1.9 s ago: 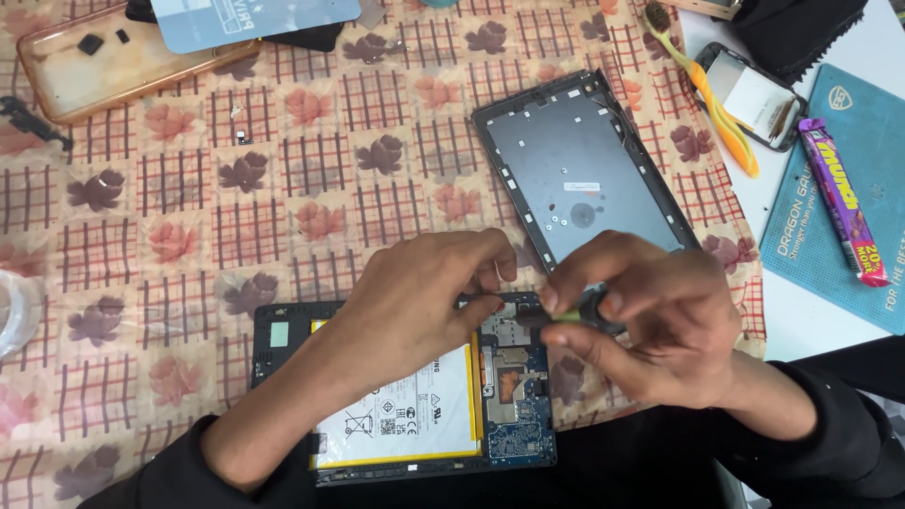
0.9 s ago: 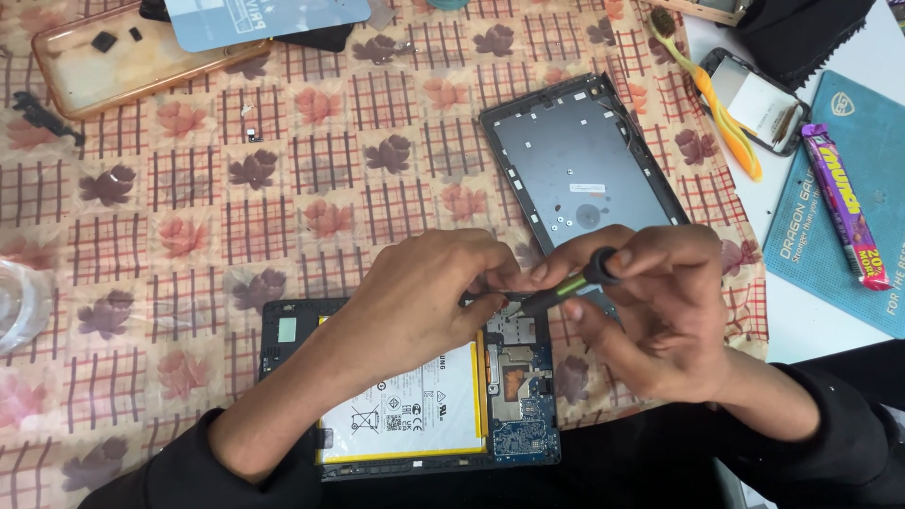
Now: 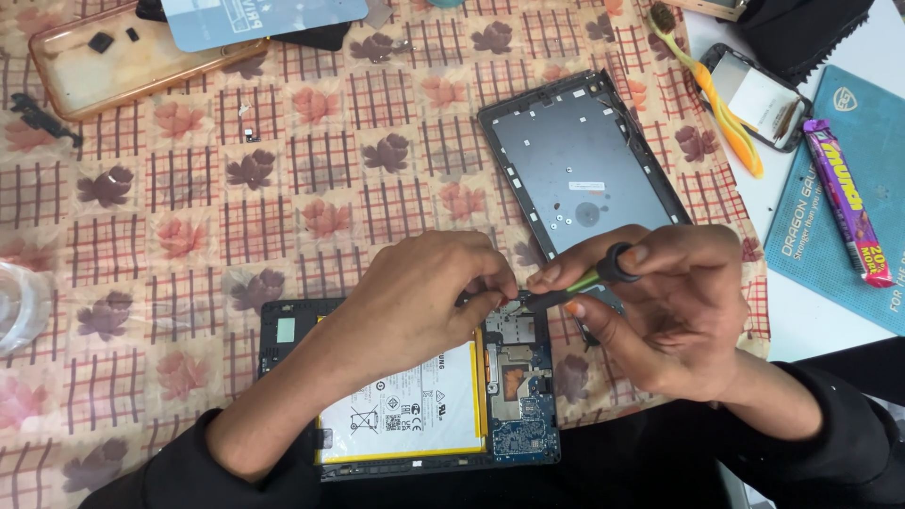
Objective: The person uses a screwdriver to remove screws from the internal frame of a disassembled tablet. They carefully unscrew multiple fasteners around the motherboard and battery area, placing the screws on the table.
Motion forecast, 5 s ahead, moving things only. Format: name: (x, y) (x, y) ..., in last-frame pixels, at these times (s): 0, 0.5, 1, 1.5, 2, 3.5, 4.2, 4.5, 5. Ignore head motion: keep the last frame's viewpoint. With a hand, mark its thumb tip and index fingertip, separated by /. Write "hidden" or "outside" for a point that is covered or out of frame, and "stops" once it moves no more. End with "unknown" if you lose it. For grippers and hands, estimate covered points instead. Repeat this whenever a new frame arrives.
black and green screwdriver: (575, 286) (632, 256) (709, 220) (571, 262) (566, 273) (565, 278) (582, 273) (580, 265) (575, 267)
left hand: (494, 303)/(501, 300) (514, 309)/(510, 297) (545, 228)/(556, 204) (505, 258)/(516, 233) (504, 259)/(512, 238) (478, 229)/(506, 215) (183, 21)/(217, 37) (215, 35)/(240, 32) (230, 48)/(254, 28)
right hand: (587, 309)/(634, 257) (637, 270)/(739, 219) (689, 231)/(839, 201) (557, 293)/(627, 233) (540, 306)/(618, 244) (563, 302)/(616, 257) (574, 295)/(636, 243) (569, 293)/(633, 239) (560, 294)/(626, 242)

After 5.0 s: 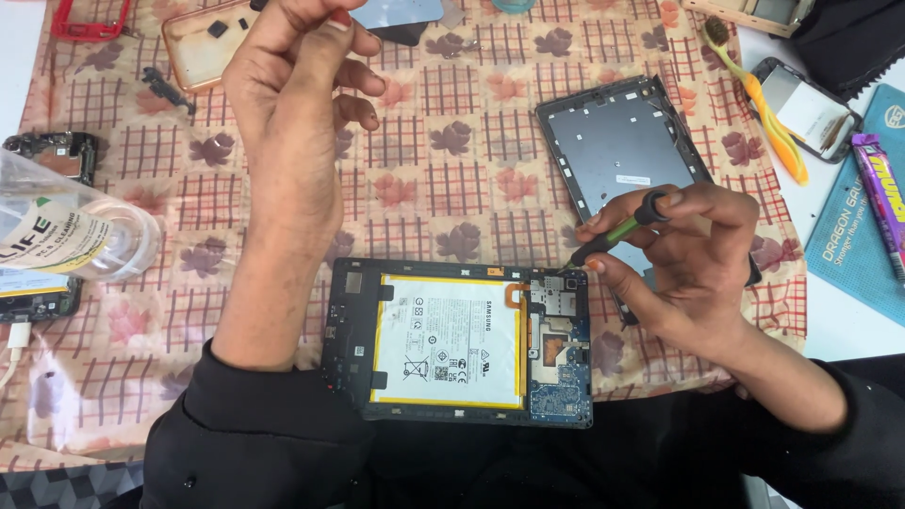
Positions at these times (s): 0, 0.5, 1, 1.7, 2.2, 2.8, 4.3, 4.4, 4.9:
black and green screwdriver: (614, 235) (612, 236) (607, 237) (673, 217) (686, 214) (661, 223) (609, 245) stops
opened tablet with exposed battery: (458, 342) (458, 342) (458, 342) (456, 344) (419, 231) (426, 208) (438, 329) stops
left hand: (332, 23)/(353, 8) (413, 78)/(440, 60) (472, 137)/(496, 126) (486, 374)/(551, 284) (418, 181)/(367, 167) (487, 219)/(473, 141) (544, 260)/(535, 243) (549, 266)/(542, 249) (542, 274)/(545, 263)
right hand: (597, 264)/(664, 207) (602, 263)/(661, 210) (599, 265)/(652, 207) (653, 242)/(772, 197) (661, 234)/(788, 197) (637, 247)/(752, 192) (587, 278)/(660, 220) (600, 268)/(656, 214) (616, 268)/(664, 219)

